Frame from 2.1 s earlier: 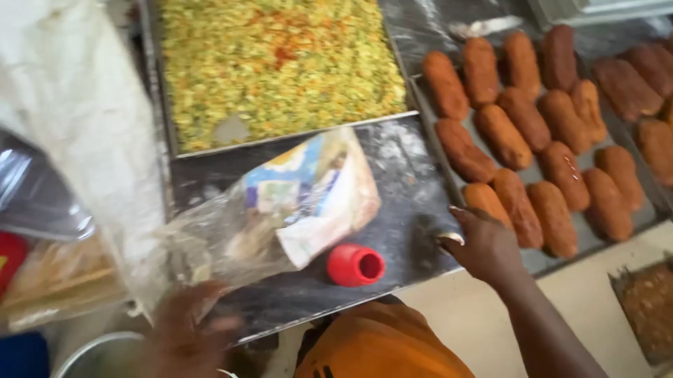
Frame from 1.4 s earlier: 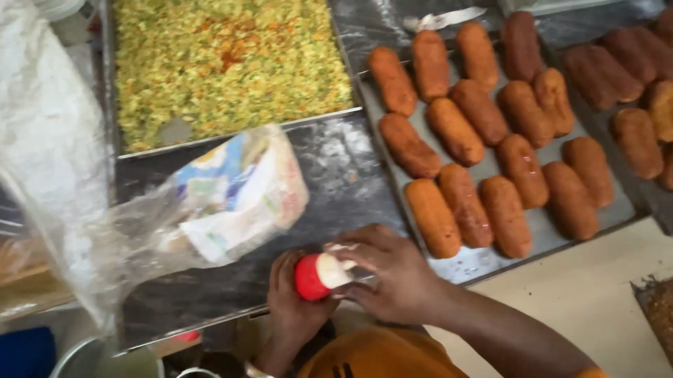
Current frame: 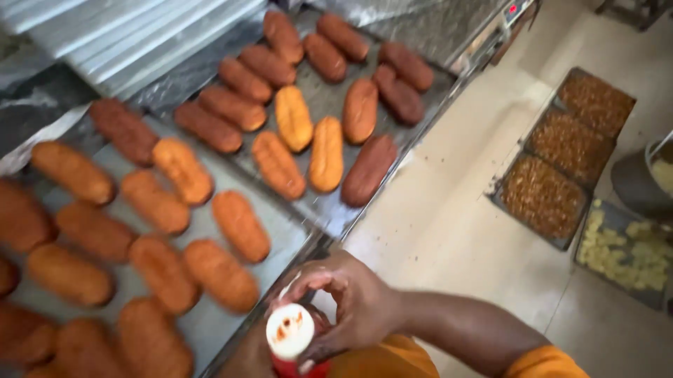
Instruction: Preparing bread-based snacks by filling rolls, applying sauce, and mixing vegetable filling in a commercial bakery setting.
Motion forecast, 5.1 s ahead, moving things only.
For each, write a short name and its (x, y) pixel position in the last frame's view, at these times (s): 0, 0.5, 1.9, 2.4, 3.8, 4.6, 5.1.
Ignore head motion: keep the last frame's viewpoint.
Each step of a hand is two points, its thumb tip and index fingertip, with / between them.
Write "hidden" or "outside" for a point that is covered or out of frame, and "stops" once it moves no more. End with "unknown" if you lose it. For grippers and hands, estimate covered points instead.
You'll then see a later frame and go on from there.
red squeeze bottle: (294, 363) (366, 220) (419, 44) (419, 39) (372, 4) (398, 4) (366, 14)
white nozzle cap: (289, 330) (383, 178) (457, 39) (439, 46) (368, 39) (400, 34) (371, 39)
dark brown bread roll: (406, 65) (406, 65) (406, 65) (364, 77) (383, 77) (372, 76) (372, 76)
dark brown bread roll: (399, 94) (399, 94) (399, 94) (399, 94) hidden (365, 58) (376, 64)
right hand: (312, 375)/(285, 320) (386, 221)/(371, 199) outside/(398, 16) (424, 2)/(400, 25) (370, 15)/(361, 4) outside/(384, 4) (373, 22)/(356, 13)

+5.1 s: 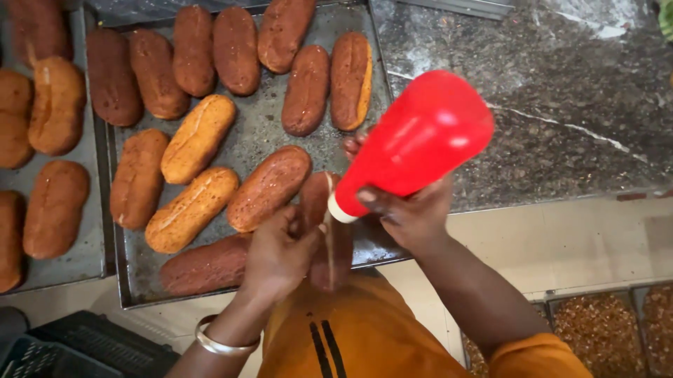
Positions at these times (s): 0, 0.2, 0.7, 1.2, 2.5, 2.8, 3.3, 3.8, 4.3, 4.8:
red squeeze bottle: (419, 142) (393, 145) (397, 138) (437, 127) (350, 116) (387, 95) (364, 152) (276, 178) (258, 226) (323, 169)
white nozzle cap: (340, 209) (327, 205) (329, 210) (390, 192) (291, 199) (323, 166) (324, 230) (208, 250) (194, 289) (264, 221)
dark brown bread roll: (327, 233) (327, 239) (322, 237) (303, 250) stops
reddish-brown bread roll: (269, 188) (269, 188) (269, 188) (283, 183) (287, 242) (282, 210) (233, 203) stops
golden bread roll: (192, 210) (192, 210) (192, 210) (192, 210) (192, 210) (192, 210) (198, 212) (229, 249) (222, 245) (207, 234)
left hand: (321, 229)/(317, 224) (318, 227)/(319, 230) (318, 221)/(325, 214) (284, 200)/(274, 173) (285, 225)/(281, 217) (285, 197)/(272, 189) (184, 217)/(167, 196) (215, 251)/(209, 241) (204, 247)/(208, 245) (202, 234)/(194, 226)
right hand: (368, 190)/(380, 142) (342, 198)/(356, 149) (339, 187)/(348, 149) (448, 129)/(418, 121) (303, 174)/(319, 128) (353, 120)/(364, 95) (362, 166)/(342, 151) (231, 220)/(251, 180) (209, 267)/(228, 221) (301, 183)/(305, 161)

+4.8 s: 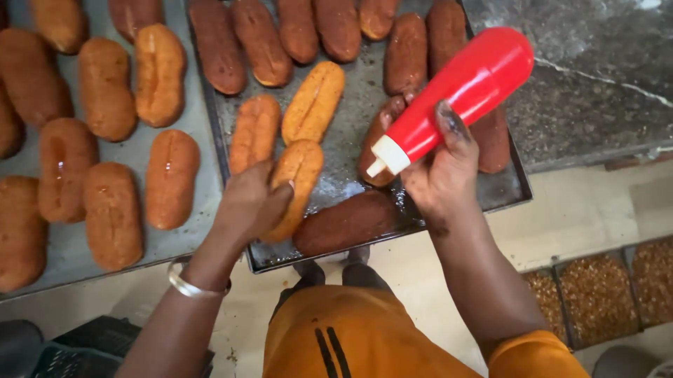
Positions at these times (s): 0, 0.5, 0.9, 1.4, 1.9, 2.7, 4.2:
red squeeze bottle: (463, 92) (479, 141) (447, 129) (413, 154) (421, 123) (590, 153) (624, 111)
white nozzle cap: (389, 155) (417, 209) (363, 194) (344, 212) (347, 191) (507, 204) (561, 169)
dark brown bread roll: (345, 223) (354, 217) (356, 215) (338, 215) (335, 213) (360, 209) hidden
brown bread roll with a yellow side: (447, 34) (447, 34) (447, 34) (447, 34) (447, 34) (447, 34) (453, 64)
left hand: (295, 186)/(282, 180) (351, 234)/(336, 209) (348, 209)/(335, 199) (332, 202)/(331, 199) (333, 196)/(337, 195) (348, 208)/(320, 203) (456, 48)/(432, 34)
right hand: (445, 107)/(430, 91) (473, 157)/(442, 140) (387, 180)/(403, 133) (360, 206)/(369, 186) (361, 178)/(365, 153) (584, 165)/(548, 149) (625, 130)/(584, 111)

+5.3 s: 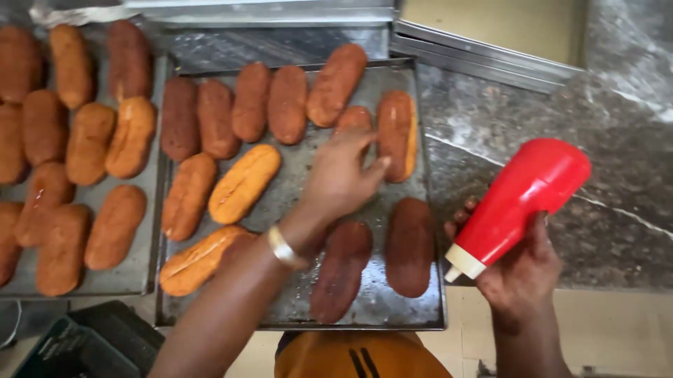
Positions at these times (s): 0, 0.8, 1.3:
red squeeze bottle: (523, 202) (421, 225) (386, 231)
white nozzle cap: (464, 262) (377, 296) (351, 300)
orange-brown bread roll: (188, 196) (230, 206) (242, 210)
left hand: (373, 157)/(360, 126) (241, 200)/(232, 185) (243, 199)/(241, 181)
right hand: (544, 211)/(495, 193) (435, 241)/(407, 217) (392, 242)/(374, 218)

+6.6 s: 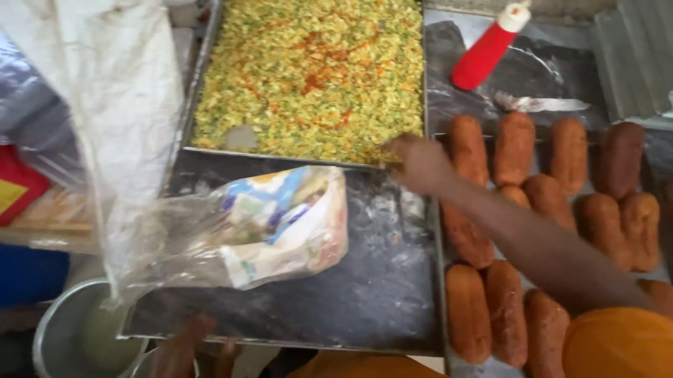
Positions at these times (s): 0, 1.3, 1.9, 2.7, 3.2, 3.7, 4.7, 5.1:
clear plastic bag with packets: (237, 231) (263, 271) (258, 281) (262, 286) (275, 292) (257, 291) (286, 269) (286, 269)
white and blue printed pouch: (276, 205) (268, 237) (249, 245) (259, 246) (276, 247) (241, 290) (204, 167) (278, 133)
metal tray of vegetable filling: (313, 76) (297, 104) stops
left hand: (219, 370)/(190, 345) (202, 363)/(200, 345) (258, 323)/(243, 299) outside/(287, 367) outside outside/(183, 361) (175, 282)/(160, 210) (231, 169)/(241, 153)
right hand: (390, 168)/(385, 146) (309, 241)/(309, 207) (283, 294)/(282, 293) (307, 267)/(305, 267) (326, 265)/(320, 259) (329, 250)/(326, 245) (286, 237)/(261, 161) (320, 128)/(301, 121)

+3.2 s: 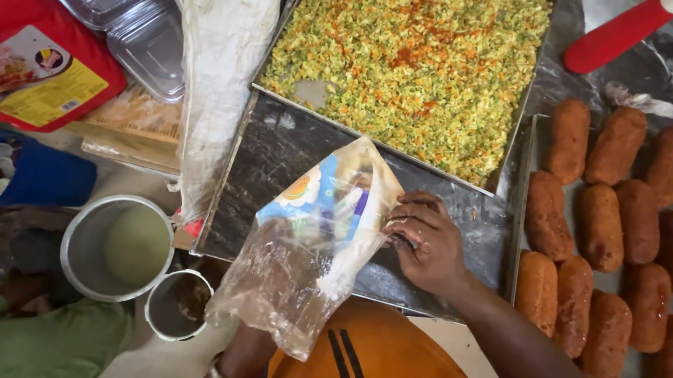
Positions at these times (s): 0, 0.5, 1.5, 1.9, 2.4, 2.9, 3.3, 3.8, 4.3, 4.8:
clear plastic bag with packets: (310, 244) (301, 239) (331, 225) stops
white and blue printed pouch: (319, 202) (294, 235) (318, 102) (382, 84) (386, 27) (400, 25) (387, 32) (366, 29) (381, 16) (368, 29)
left hand: (308, 340)/(301, 336) (228, 302)/(234, 286) (283, 217)/(274, 137) (344, 112)/(354, 97) (342, 53)/(348, 51) (362, 76)/(360, 80) (350, 102)/(353, 99) (386, 108)/(388, 87) (371, 102)/(373, 95) (390, 111)/(390, 103)
right hand: (390, 235)/(389, 228) (399, 221)/(401, 216) (413, 202)/(404, 110) (434, 89)/(411, 78) (359, 117)/(371, 84) (393, 94)/(398, 80) (410, 81)/(405, 78) (402, 77)/(393, 80) (362, 129)/(364, 130) (371, 145)/(373, 132)

